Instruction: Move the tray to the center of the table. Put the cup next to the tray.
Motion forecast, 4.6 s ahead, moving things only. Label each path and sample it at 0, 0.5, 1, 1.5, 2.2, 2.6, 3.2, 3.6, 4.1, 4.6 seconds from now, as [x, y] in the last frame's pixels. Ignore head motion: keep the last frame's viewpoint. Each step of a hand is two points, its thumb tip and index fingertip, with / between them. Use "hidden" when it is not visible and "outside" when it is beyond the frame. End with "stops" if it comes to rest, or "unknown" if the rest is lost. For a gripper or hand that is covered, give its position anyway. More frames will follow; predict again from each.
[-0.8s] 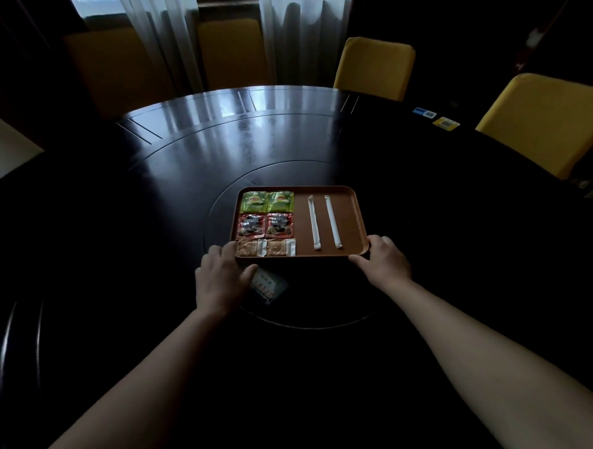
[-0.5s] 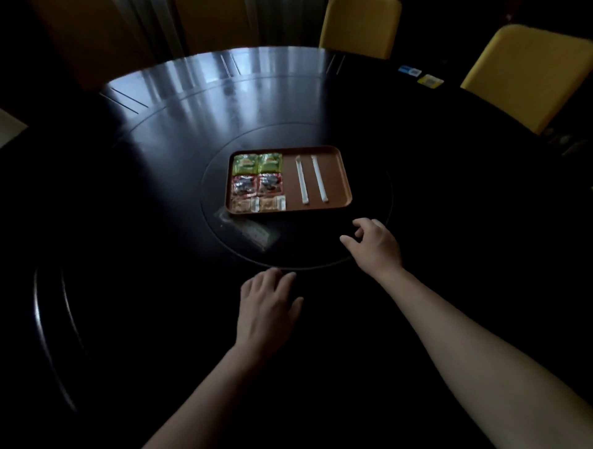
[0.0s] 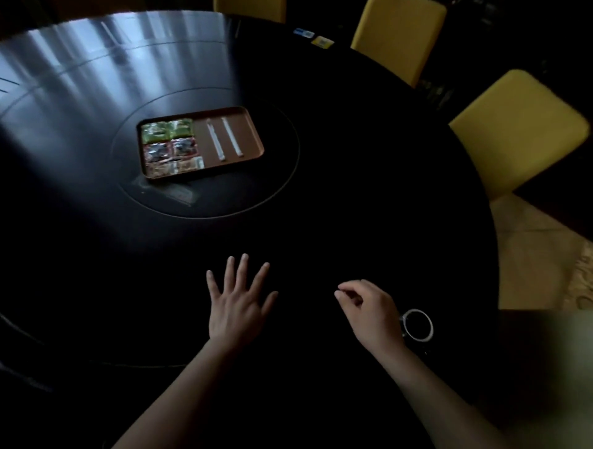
black cup with white interior: [416, 330] [416, 330] [418, 325] [377, 253] [298, 153] [304, 158] [308, 160] [289, 142] [278, 121] [272, 118]
left hand: [275, 294]/[264, 263] [275, 292]/[264, 262] [275, 293]/[264, 264] [272, 279]/[264, 260] [241, 213]/[228, 191] stops
right hand: [345, 297]/[344, 295] [426, 366]/[433, 358] [440, 349]/[436, 345] [400, 276]/[396, 275] [304, 176]/[302, 173] [303, 182]/[298, 180] [308, 180]/[313, 184] [302, 156]/[305, 156] [285, 134]/[286, 143] [275, 133]/[281, 139]

